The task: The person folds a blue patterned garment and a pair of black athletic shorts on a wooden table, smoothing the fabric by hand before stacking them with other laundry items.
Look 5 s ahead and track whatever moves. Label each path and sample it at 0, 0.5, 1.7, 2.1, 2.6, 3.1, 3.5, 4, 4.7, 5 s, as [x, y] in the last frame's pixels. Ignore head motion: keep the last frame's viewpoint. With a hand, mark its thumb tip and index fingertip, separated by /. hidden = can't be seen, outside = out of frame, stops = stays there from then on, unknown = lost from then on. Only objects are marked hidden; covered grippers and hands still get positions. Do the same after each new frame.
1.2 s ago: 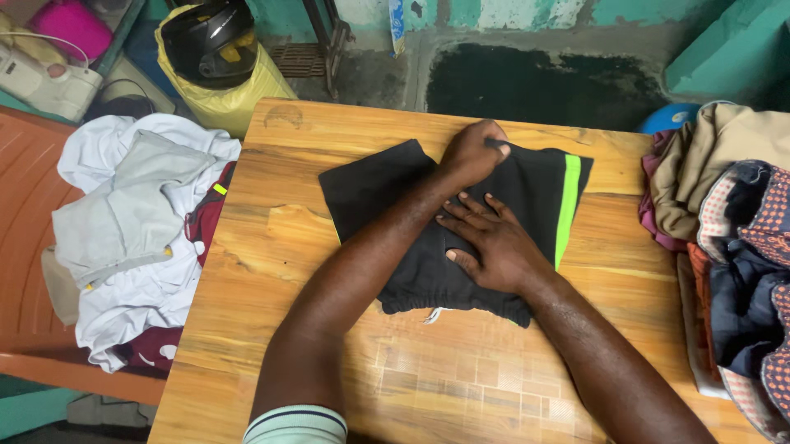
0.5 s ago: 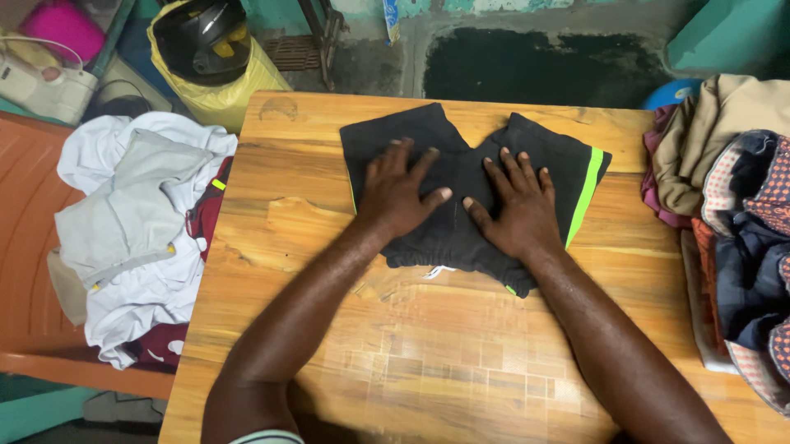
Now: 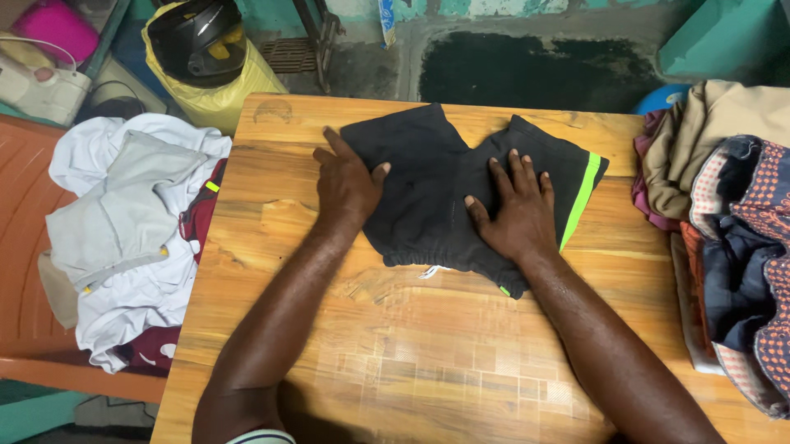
black athletic shorts with neon green stripes: [463, 203] [474, 200] [542, 188] [520, 195] [518, 198] [512, 177] [507, 184] [508, 192] [491, 217] [496, 216]
left hand: [388, 170]/[326, 135] [430, 143]/[393, 93] [508, 187]/[485, 163] [452, 158]/[439, 149] [484, 157]/[456, 132] [484, 153]/[461, 119] [477, 165]/[479, 147] [462, 164]/[463, 161] [470, 198]/[464, 152] [497, 228]/[481, 157]
right hand: [469, 202]/[493, 160] [483, 193]/[497, 159] [597, 163]/[635, 159] [567, 169]/[604, 153] [580, 170]/[619, 159] [557, 168]/[595, 155] [548, 166]/[595, 133] [553, 168]/[554, 161] [514, 215]/[522, 154] [508, 212]/[550, 169]

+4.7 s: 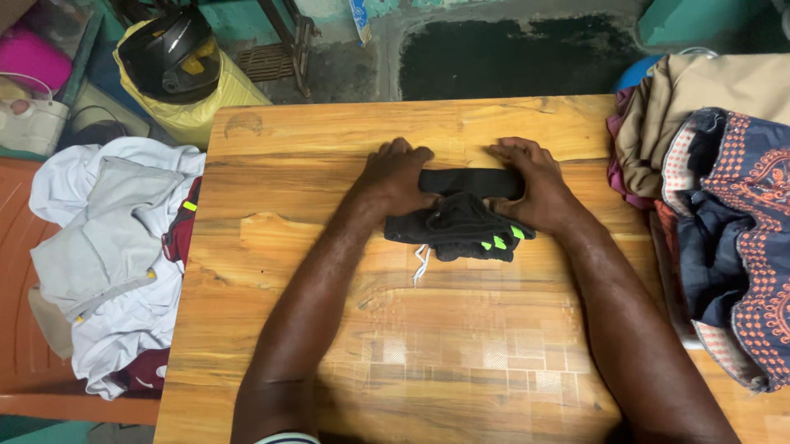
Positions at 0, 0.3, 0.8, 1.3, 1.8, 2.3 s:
black athletic shorts with neon green stripes: [467, 213] [472, 212] [459, 222] [485, 145] [705, 218] [765, 110]
left hand: [444, 197]/[434, 151] [472, 224]/[451, 155] [433, 219]/[424, 187] [412, 132]/[420, 101] [604, 179]/[593, 112] [703, 79]/[655, 26]
right hand: [490, 210]/[491, 148] [484, 208]/[522, 160] [485, 191]/[512, 171] [541, 143]/[566, 119] [738, 258]/[759, 229] outside

